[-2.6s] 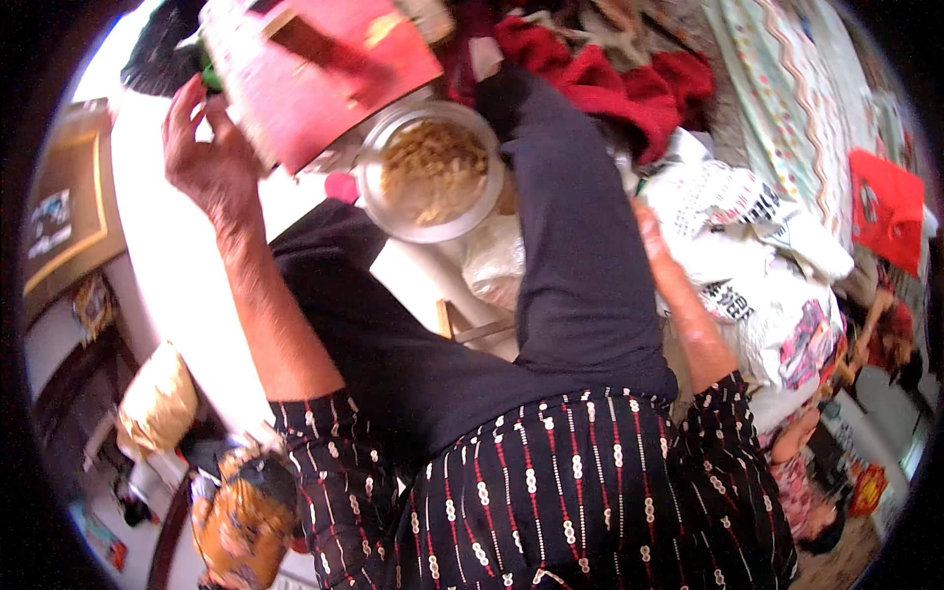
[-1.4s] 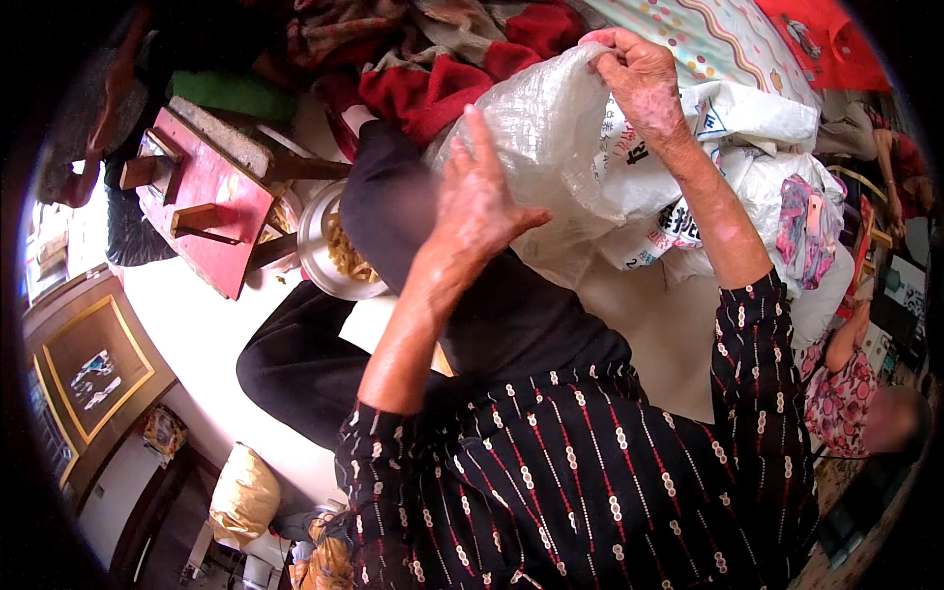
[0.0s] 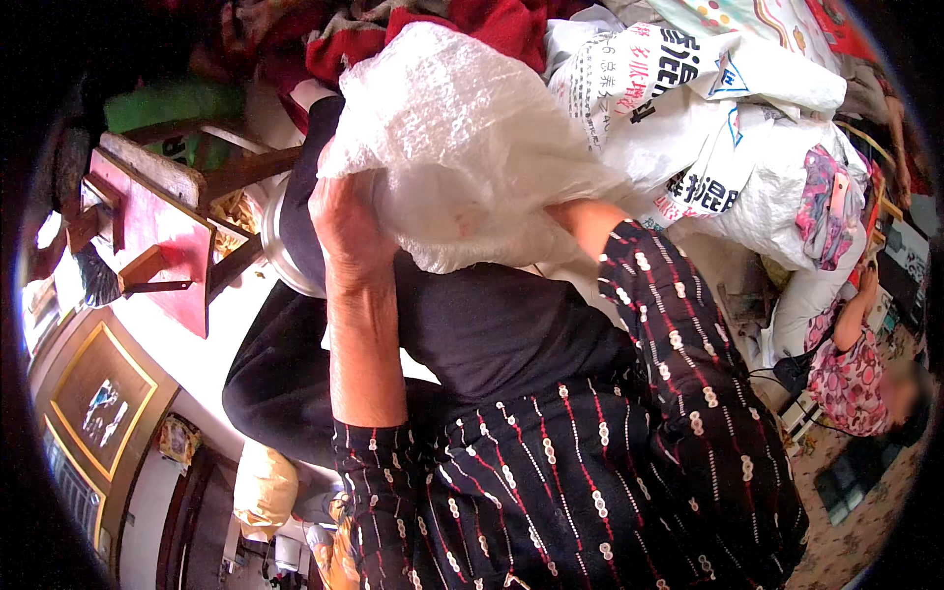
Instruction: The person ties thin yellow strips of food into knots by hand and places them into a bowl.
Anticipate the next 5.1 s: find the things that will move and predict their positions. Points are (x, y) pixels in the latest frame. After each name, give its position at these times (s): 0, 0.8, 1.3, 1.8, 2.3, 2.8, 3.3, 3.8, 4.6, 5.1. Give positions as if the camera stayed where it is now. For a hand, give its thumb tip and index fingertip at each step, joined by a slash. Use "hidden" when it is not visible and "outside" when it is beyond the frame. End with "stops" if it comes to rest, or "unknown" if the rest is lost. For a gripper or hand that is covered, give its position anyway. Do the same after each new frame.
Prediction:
translucent white plastic bag: (465, 147) (512, 132) (476, 127) (449, 130) (526, 144) stops
long yellow food strip: hidden (573, 161) (730, 139) (722, 134) (490, 162) (491, 136) (522, 138) (660, 46) (450, 161) (498, 117)
left hand: (365, 159)/(362, 122) (352, 117)/(391, 93) (349, 108)/(381, 86) (311, 108)/(337, 78) (454, 119)/(414, 42) (455, 144)/(464, 79) (504, 157)/(510, 127) (293, 256)/(291, 245) (434, 281)/(431, 269) (376, 326)/(367, 322)
right hand: (528, 146)/(529, 144) (630, 200)/(604, 204) (872, 321)/(834, 276) (910, 355)/(886, 281) (499, 182)/(489, 191) (515, 138)/(505, 160) (487, 182)/(485, 159) (682, 38)/(597, 38) (433, 198)/(444, 203) (477, 133)/(487, 152)

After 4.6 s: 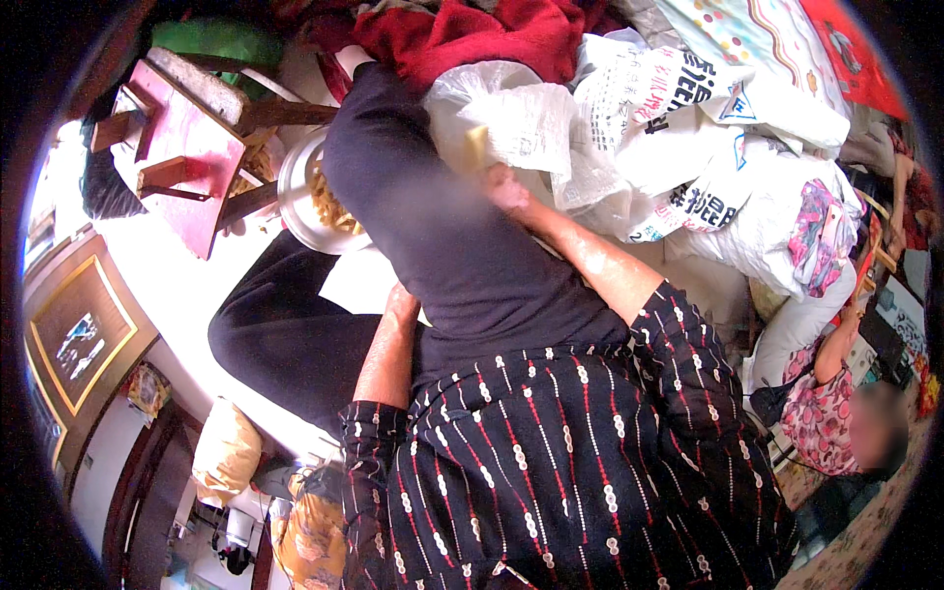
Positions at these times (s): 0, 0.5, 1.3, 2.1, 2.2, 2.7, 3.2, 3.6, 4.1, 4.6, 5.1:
long yellow food strip: (478, 147) (533, 112) (394, 246) (338, 266) (329, 271) (335, 266) (294, 261) (223, 257) (259, 215) (214, 258) (215, 262)
left hand: (444, 260)/(442, 248) (385, 287)/(377, 282) (411, 286)/(402, 295) (333, 286)/(323, 295) (323, 292)/(316, 303) (331, 281)/(330, 283) (250, 277)/(270, 304) (181, 282)/(205, 294) (227, 251)/(245, 245) (183, 284)/(193, 278) (176, 288)/(178, 276)
right hand: (456, 179)/(465, 188) (511, 124)/(517, 143) (493, 158)/(497, 126) (359, 270)/(381, 260) (349, 269)/(373, 261) (353, 270)/(359, 257) (346, 260)/(330, 254) (286, 250)/(269, 248) (300, 201)/(319, 208) (245, 251)/(262, 249) (240, 245)/(262, 245)

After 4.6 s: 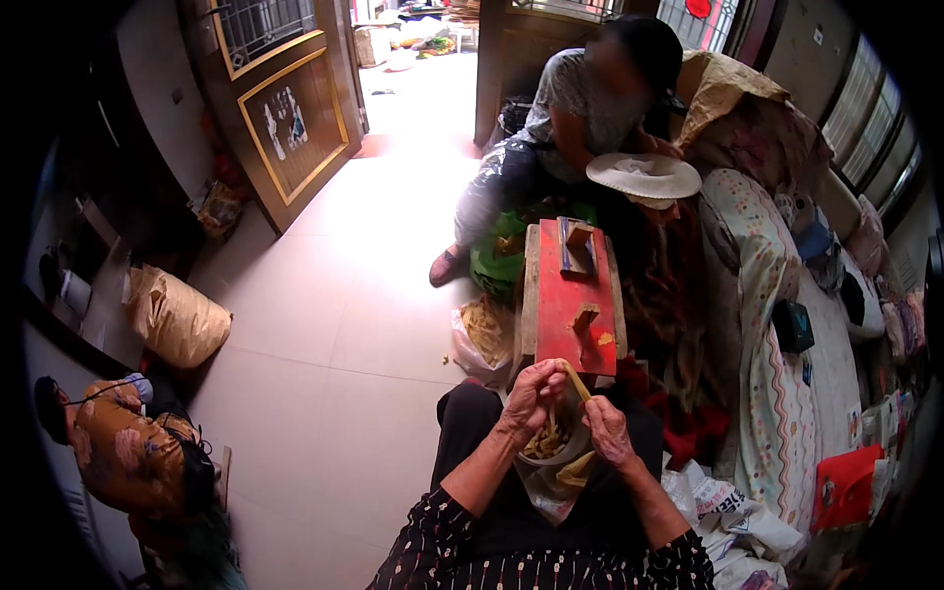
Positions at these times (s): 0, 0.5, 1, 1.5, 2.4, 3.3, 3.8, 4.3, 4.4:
long yellow food strip: (578, 383) (560, 379) (583, 373) (606, 397) (605, 419) stops
left hand: (552, 362)/(560, 370) (537, 351)/(549, 353) (575, 369)/(590, 371) (598, 417)/(608, 407) (592, 447)/(607, 430) (596, 407)/(597, 404) (604, 423)/(609, 421) stops
right hand: (589, 403)/(584, 410) (572, 393)/(568, 405) (596, 402)/(590, 415) (606, 415)/(603, 428) (609, 426)/(597, 435) (604, 426)/(591, 429) (598, 432)/(586, 433) (606, 430)/(598, 425) (606, 430)/(599, 427)

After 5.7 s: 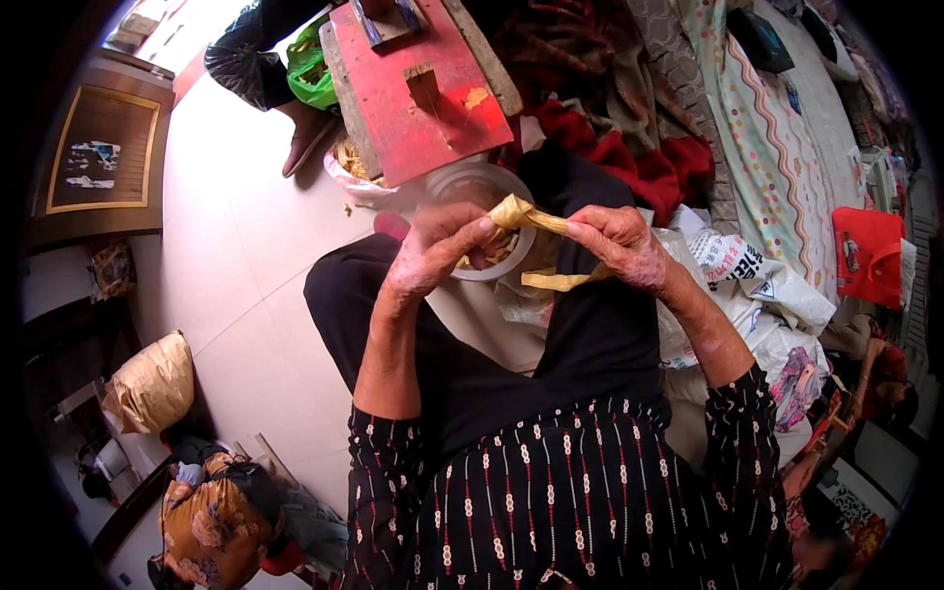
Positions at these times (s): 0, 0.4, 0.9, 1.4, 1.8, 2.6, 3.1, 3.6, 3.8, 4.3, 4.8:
long yellow food strip: (534, 218) (531, 218) (525, 228) (542, 242) (528, 239) (519, 227) (530, 235) (540, 257) (533, 240) (531, 240) (523, 242)
left hand: (489, 222)/(494, 236) (488, 221)/(498, 231) (520, 244)/(520, 207) (526, 246)/(517, 250) (501, 233)/(491, 241) (508, 255)/(504, 198) (516, 250)/(525, 212) (512, 266)/(511, 252) (502, 250)/(503, 233) (479, 223)/(482, 260) (449, 228)/(459, 250)
right hand: (573, 238)/(565, 229) (553, 237)/(552, 236) (544, 234)/(549, 248) (559, 241)/(567, 256) (553, 242)/(558, 247) (538, 232)/(546, 254) (539, 245)/(551, 254) (568, 260)/(576, 262) (563, 253)/(570, 254) (569, 252)/(572, 248) (574, 252)/(580, 247)

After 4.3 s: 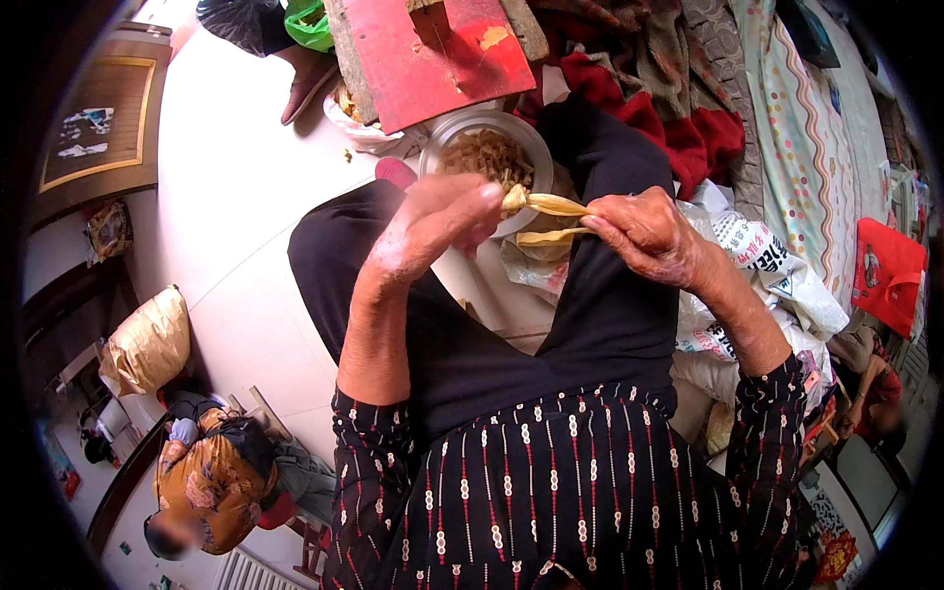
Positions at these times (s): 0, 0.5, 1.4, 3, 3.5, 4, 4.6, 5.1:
long yellow food strip: (549, 205) (540, 207) (472, 87) (543, 145) (541, 185) (500, 150) (479, 132) (510, 126)
left hand: (488, 182)/(489, 224) (451, 186)/(462, 211) (422, 99)/(422, 96) (473, 130)/(457, 128) (527, 165)/(523, 161) (464, 139)/(472, 110) (391, 113)/(415, 138) (501, 160)/(515, 136)
right hand: (592, 224)/(596, 219) (598, 224)/(607, 220) (513, 90)/(528, 95) (564, 157)/(566, 172) (555, 191)/(554, 199) (522, 165)/(525, 184) (519, 149)/(514, 174) (526, 152)/(502, 162)

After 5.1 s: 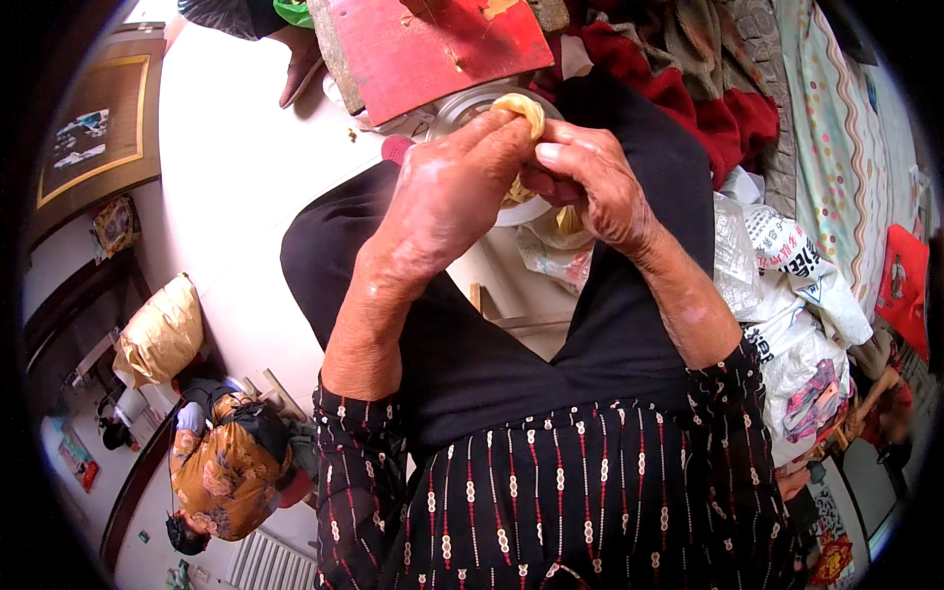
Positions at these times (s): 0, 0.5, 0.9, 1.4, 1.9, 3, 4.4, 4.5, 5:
long yellow food strip: (521, 112) (547, 108) (542, 121) (524, 128) (522, 119) (522, 140) (563, 176) (564, 175) (556, 188)
left hand: (510, 154)/(527, 125) (527, 157)/(535, 132) (502, 115)/(493, 95) (501, 121)/(507, 113) (514, 133)/(527, 113) (522, 134)/(542, 157) (534, 206)/(540, 151) (546, 201)/(554, 154) (504, 176)/(500, 184)
right hand: (540, 147)/(512, 157) (561, 115)/(530, 144) (554, 135)/(532, 144) (527, 147)/(517, 154) (530, 140)/(513, 151) (539, 163)/(553, 143) (597, 180)/(592, 195) (596, 178)/(590, 195) (602, 194)/(595, 194)

